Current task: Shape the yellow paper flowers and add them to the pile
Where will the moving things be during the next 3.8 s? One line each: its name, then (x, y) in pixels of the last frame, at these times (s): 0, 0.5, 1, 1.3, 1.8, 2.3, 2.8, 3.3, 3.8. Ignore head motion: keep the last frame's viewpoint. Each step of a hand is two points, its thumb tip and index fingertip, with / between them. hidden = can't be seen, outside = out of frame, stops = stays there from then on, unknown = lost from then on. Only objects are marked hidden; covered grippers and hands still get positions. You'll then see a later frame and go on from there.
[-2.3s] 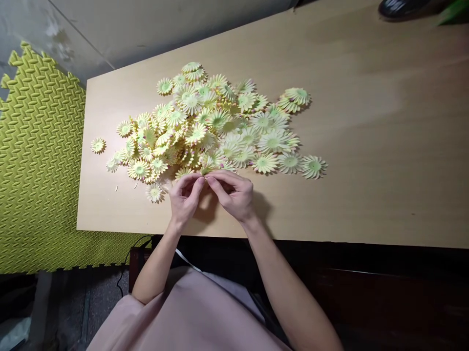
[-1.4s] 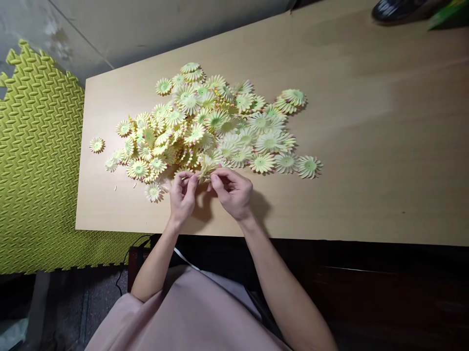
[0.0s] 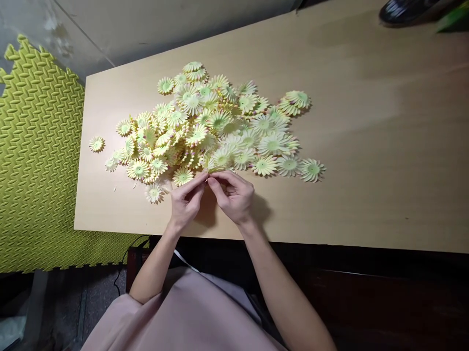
yellow paper flower: (210, 169) (211, 167) (212, 167) (212, 167) (211, 166) (212, 167) (208, 176) (260, 176) (223, 156)
yellow paper flower: hidden hidden hidden hidden hidden hidden hidden (190, 181) (206, 167)
left hand: (205, 186)/(209, 174) (201, 188)/(211, 174) (200, 188)/(210, 173) (201, 187)/(210, 173) (201, 188)/(210, 174) (201, 187)/(210, 174) (204, 183)/(205, 179) (179, 177)/(181, 180) (206, 156)/(214, 141)
right hand: (209, 181)/(207, 179) (209, 181)/(207, 180) (210, 181)/(207, 180) (210, 180)/(206, 179) (211, 181)/(207, 180) (211, 181)/(207, 179) (210, 185)/(206, 184) (276, 179)/(273, 178) (213, 186)/(210, 161)

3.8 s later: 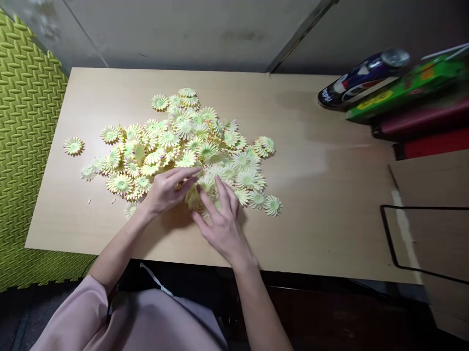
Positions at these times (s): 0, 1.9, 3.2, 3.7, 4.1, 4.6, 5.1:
stack of yellow paper flowers: (265, 145) (282, 129) (209, 191) (205, 189) (217, 186) stops
yellow paper flower: (193, 193) (202, 184) hidden hidden hidden hidden hidden
left hand: (194, 182)/(205, 170) (192, 188)/(201, 181) (205, 193)/(211, 185) (201, 189)/(204, 178) (208, 196)/(211, 188) stops
right hand: (196, 210)/(196, 187) (284, 127)/(287, 122) (215, 194)/(223, 190) (219, 203)/(217, 202) (213, 198)/(210, 199) (208, 198)/(208, 197) (207, 197)/(206, 196)

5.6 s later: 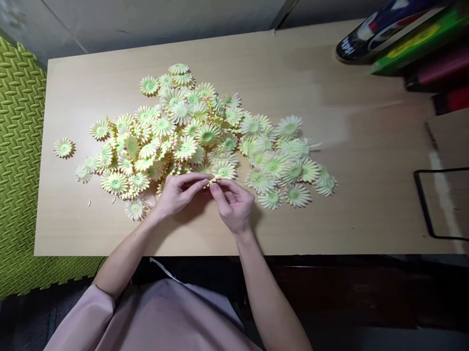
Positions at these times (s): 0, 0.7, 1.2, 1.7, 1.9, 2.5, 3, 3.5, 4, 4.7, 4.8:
stack of yellow paper flowers: (219, 173) (220, 173) (221, 173) (222, 174) (222, 173) (209, 180) (208, 179) (208, 182) (220, 175) (206, 181) (208, 182)
yellow paper flower: hidden hidden hidden hidden hidden hidden hidden (225, 194) (211, 193) (228, 195) (230, 200)
left hand: (209, 183)/(214, 179) (209, 182)/(214, 180) (209, 183)/(215, 180) (208, 183)/(214, 179) (208, 185)/(214, 180) (203, 175)/(200, 181) (200, 174)/(195, 179) (196, 176)/(194, 179) (205, 188)/(207, 184) (195, 175)/(191, 179) (195, 177)/(192, 181)
right hand: (211, 187)/(209, 186) (212, 186)/(210, 186) (210, 186)/(209, 185) (212, 186)/(209, 185) (212, 186)/(210, 187) (218, 186)/(216, 190) (226, 191)/(224, 193) (237, 200)/(235, 201) (216, 192)/(217, 199) (229, 203)/(226, 203) (233, 206)/(226, 202)

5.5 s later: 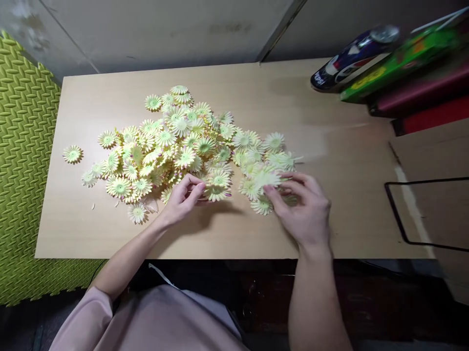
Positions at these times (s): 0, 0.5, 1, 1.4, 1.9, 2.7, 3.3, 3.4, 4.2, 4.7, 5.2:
stack of yellow paper flowers: (215, 191) (203, 179) (213, 181) stops
yellow paper flower: (265, 178) (255, 166) stops
left hand: (205, 185)/(201, 189) (195, 178)/(194, 181) (208, 184)/(202, 184) (208, 185)/(204, 187) stops
right hand: (265, 196)/(268, 197) (238, 180)/(241, 177) (207, 192)/(206, 188) stops

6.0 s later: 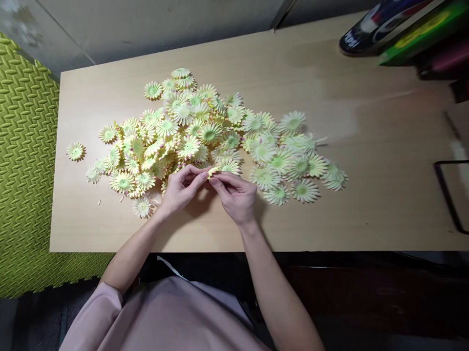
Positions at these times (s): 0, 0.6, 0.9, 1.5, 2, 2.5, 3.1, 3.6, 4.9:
yellow paper flower: hidden hidden hidden hidden (229, 185) (267, 147) (262, 150) stops
left hand: (212, 175)/(207, 179) (211, 176)/(209, 179) (215, 179)/(213, 178) (202, 168)/(197, 175) (203, 173)/(198, 180) (207, 173)/(204, 178) (198, 167)/(203, 165) (210, 175)/(213, 171) (210, 176)/(213, 174)
right hand: (211, 181)/(208, 180) (211, 182)/(207, 182) (212, 182)/(209, 182) (225, 183)/(224, 187) (244, 190)/(244, 196) (278, 161)/(278, 162) (284, 154)/(275, 144) (210, 180)/(208, 179) (212, 179)/(210, 180)

